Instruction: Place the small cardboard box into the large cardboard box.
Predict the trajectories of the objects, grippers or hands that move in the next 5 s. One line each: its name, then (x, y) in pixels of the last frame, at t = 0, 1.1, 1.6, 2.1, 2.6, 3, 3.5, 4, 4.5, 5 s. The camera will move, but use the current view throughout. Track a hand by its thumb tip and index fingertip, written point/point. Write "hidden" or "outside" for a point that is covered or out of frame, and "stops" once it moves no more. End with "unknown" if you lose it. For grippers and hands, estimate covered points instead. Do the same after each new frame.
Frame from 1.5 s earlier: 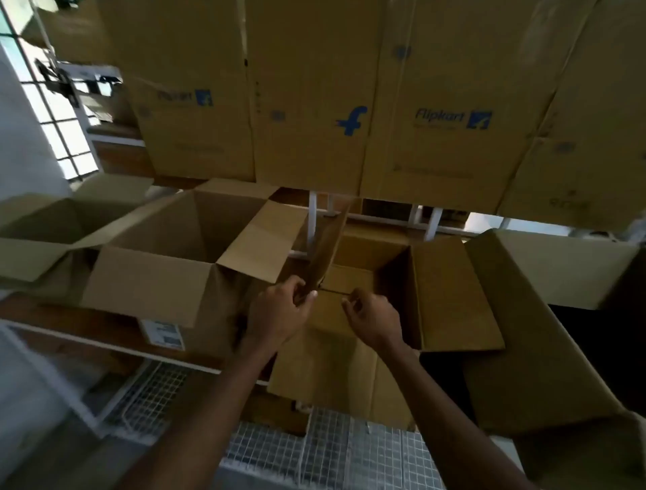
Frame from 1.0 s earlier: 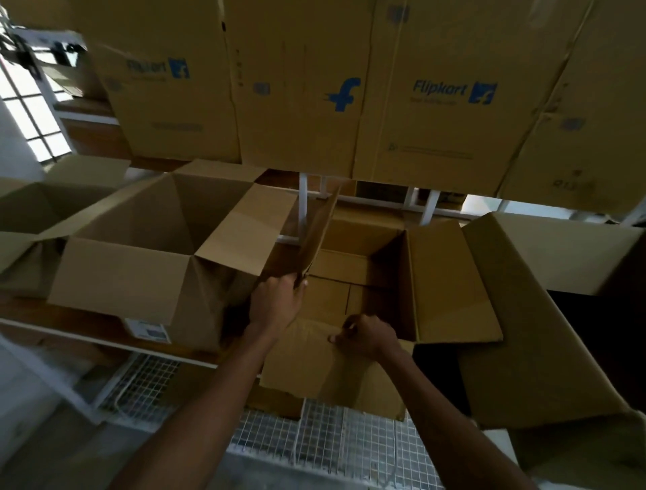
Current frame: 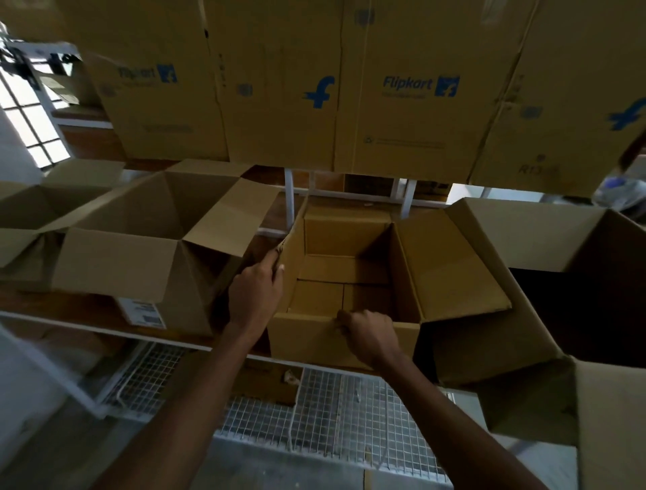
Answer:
shallow yellowish-brown cardboard box: (347, 281) (506, 479) outside outside outside outside outside outside outside outside
left hand: (279, 264)/(276, 255) (232, 351)/(267, 367) (459, 282)/(418, 277) outside outside outside outside outside/(608, 316) (621, 329)/(574, 318) outside
right hand: (338, 322)/(338, 320) outside outside outside outside outside outside outside outside outside

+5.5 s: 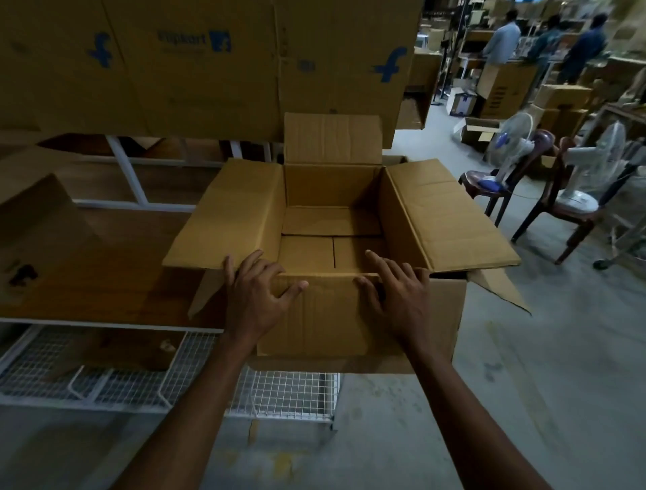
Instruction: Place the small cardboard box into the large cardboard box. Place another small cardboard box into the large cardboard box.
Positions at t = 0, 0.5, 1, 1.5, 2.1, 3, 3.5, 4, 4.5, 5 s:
deep cardboard box with white label: (30, 227) (30, 227) (30, 227) (30, 227) (48, 227) (79, 188) (101, 115) (170, 22) outside (388, 45)
left hand: (304, 279)/(283, 277) (272, 264)/(269, 257) (20, 258)/(30, 255) outside outside outside outside outside outside (213, 140)/(200, 117)
right hand: (362, 278)/(372, 253) (338, 259)/(351, 244) (83, 239)/(87, 243) outside outside outside outside outside outside (288, 151)/(293, 129)

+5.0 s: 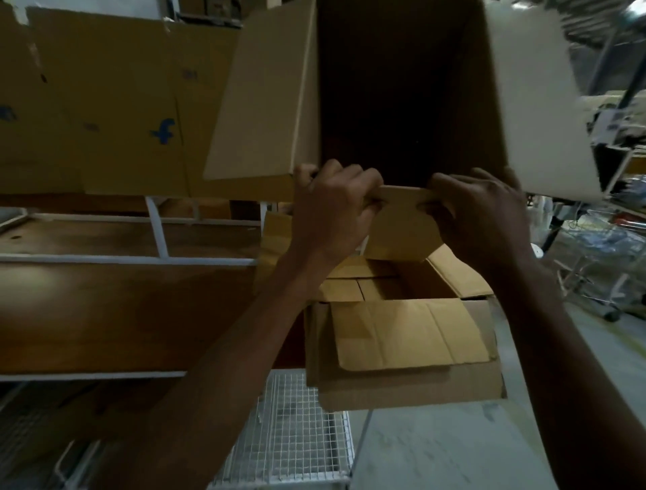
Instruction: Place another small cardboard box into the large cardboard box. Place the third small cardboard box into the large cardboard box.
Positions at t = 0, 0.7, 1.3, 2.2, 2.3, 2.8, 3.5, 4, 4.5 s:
deep cardboard box with white label: (399, 136) (395, 219) (381, 246) (369, 260) stops
left hand: (381, 199)/(375, 187) (416, 248)/(405, 235) (397, 264)/(390, 260) (338, 264)/(330, 235) (308, 259)/(301, 233) (48, 277)/(44, 259) outside outside outside
right hand: (427, 205)/(431, 193) (443, 251)/(439, 240) (405, 268)/(401, 260) (338, 268)/(339, 242) (312, 266)/(312, 241) (71, 272)/(74, 256) outside outside outside

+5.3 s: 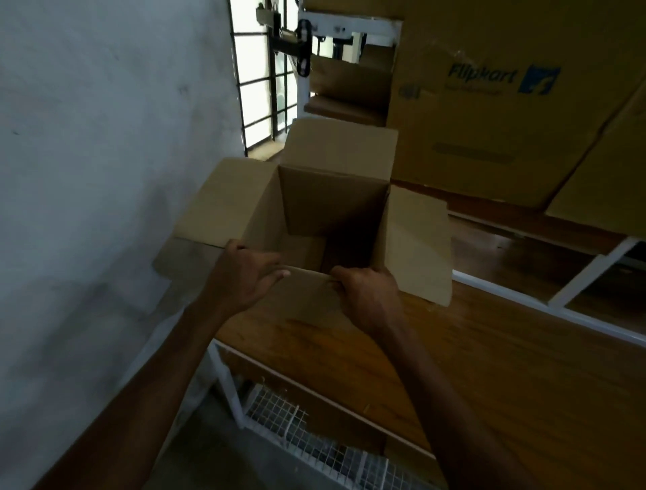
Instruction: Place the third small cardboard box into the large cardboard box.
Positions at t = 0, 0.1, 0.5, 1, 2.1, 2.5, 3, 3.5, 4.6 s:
small pale cardboard box: (323, 237) (333, 231) (411, 278) outside hidden hidden hidden hidden hidden
left hand: (288, 268)/(281, 264) (297, 268)/(292, 261) (399, 372)/(382, 343) outside unknown
right hand: (333, 281)/(332, 283) (346, 282)/(344, 284) (470, 377)/(466, 380) outside unknown

